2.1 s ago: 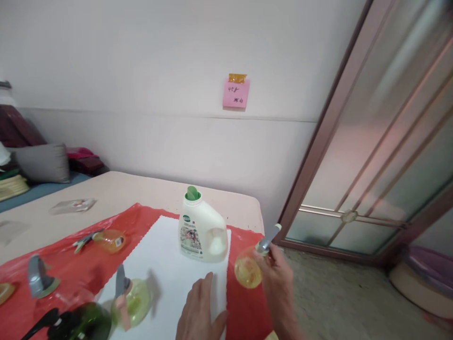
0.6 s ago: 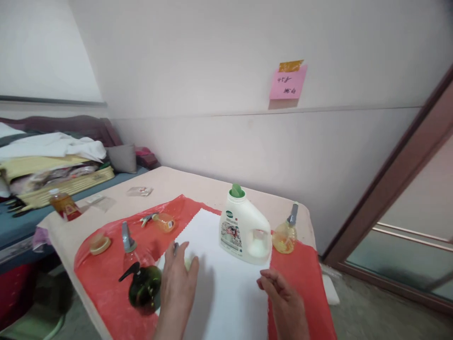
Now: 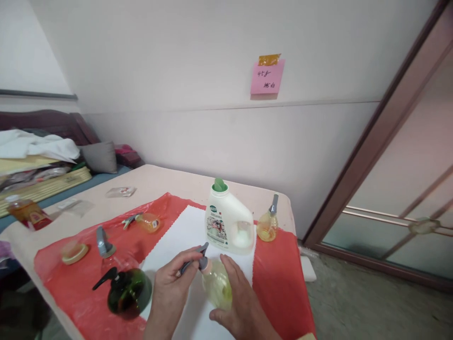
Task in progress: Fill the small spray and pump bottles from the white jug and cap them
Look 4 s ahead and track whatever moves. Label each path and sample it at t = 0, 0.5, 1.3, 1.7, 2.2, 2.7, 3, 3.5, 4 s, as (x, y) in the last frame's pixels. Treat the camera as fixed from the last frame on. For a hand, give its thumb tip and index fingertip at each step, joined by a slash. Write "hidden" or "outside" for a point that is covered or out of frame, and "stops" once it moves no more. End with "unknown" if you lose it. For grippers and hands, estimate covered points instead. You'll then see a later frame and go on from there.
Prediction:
pale yellow-green bottle body: (217, 284) (222, 317) (218, 317) (212, 289) (226, 283) (223, 285) (218, 276) (183, 254) (175, 252)
grey and pink spray head with tube: (196, 259) (192, 259) (197, 252) (196, 247) (138, 236) (180, 248) stops
white jug with green spout: (228, 220) (228, 220) (228, 220) (228, 220) (228, 220) (228, 220) (228, 220) (238, 233) (253, 252)
left hand: (199, 259)/(201, 258) (164, 246)/(188, 237) (200, 258)/(212, 259) (204, 250)/(208, 252) (144, 237)/(153, 242) (186, 247)/(177, 248) (228, 275)/(216, 253) (202, 249)/(187, 239) (195, 248)/(179, 241)
right hand: (219, 317)/(220, 260) (240, 330)/(211, 289) (237, 307)/(208, 289) (213, 315)/(221, 268) (230, 302)/(231, 265) (223, 285)/(229, 261) (238, 274)/(232, 255) unknown

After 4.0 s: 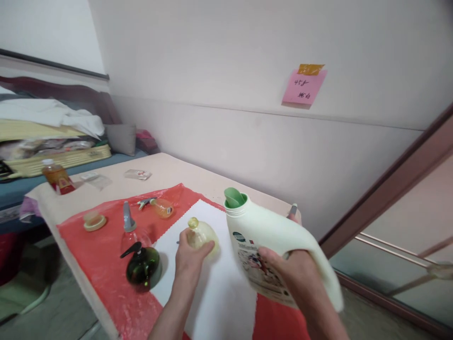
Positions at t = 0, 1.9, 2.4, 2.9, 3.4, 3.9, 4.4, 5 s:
pale yellow-green bottle body: (204, 239) (227, 271) stops
white jug with green spout: (275, 255) (336, 274) (339, 277) stops
left hand: (211, 239)/(195, 230) (225, 294)/(226, 258) (225, 296)/(227, 258) stops
right hand: (259, 244)/(285, 217) (321, 274)/(297, 243) (324, 280)/(297, 256) (320, 278)/(296, 254) (321, 281)/(298, 255) (326, 281)/(297, 254) stops

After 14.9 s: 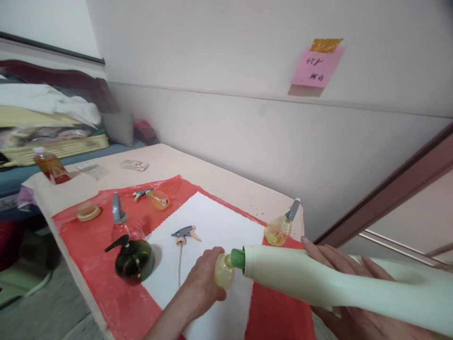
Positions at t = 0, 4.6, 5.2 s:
right hand: (316, 290)/(298, 253) (320, 291)/(308, 250) (315, 285)/(311, 244)

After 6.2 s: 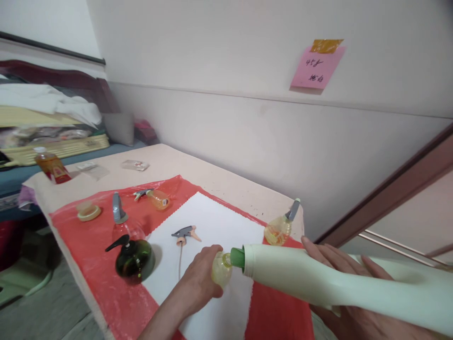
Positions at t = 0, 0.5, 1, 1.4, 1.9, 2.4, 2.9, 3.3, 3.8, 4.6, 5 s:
pale yellow-green bottle body: (222, 269) (221, 266) (224, 266) (226, 266) (224, 274) (224, 274) (222, 272) (220, 272) (224, 273) (232, 263) (230, 267)
grey and pink spray head with tube: (185, 232) (185, 232) (185, 232) (185, 232) (185, 232) (188, 231) (175, 204) (172, 210) (194, 224) (202, 227) (207, 226)
white jug with green spout: (348, 286) (344, 281) (255, 221) (241, 214) (244, 211) stops
left hand: (217, 293)/(224, 254) (222, 289)/(225, 249) (222, 297)/(224, 253) (224, 295)/(225, 250) (221, 303)/(220, 247) (189, 243)/(193, 235) (188, 210)/(180, 211) (189, 219)/(177, 216) (206, 234)/(188, 224) (214, 230)/(209, 226) (218, 234)/(210, 221)
right hand: (317, 287)/(300, 249) (307, 279)/(309, 235) (246, 222)/(256, 211) (239, 223)/(248, 217) (241, 269)/(240, 254) (238, 297)/(236, 252) (220, 293)/(227, 252) (221, 293)/(225, 254) (224, 296)/(226, 253) (228, 280)/(236, 248) (225, 287)/(233, 251)

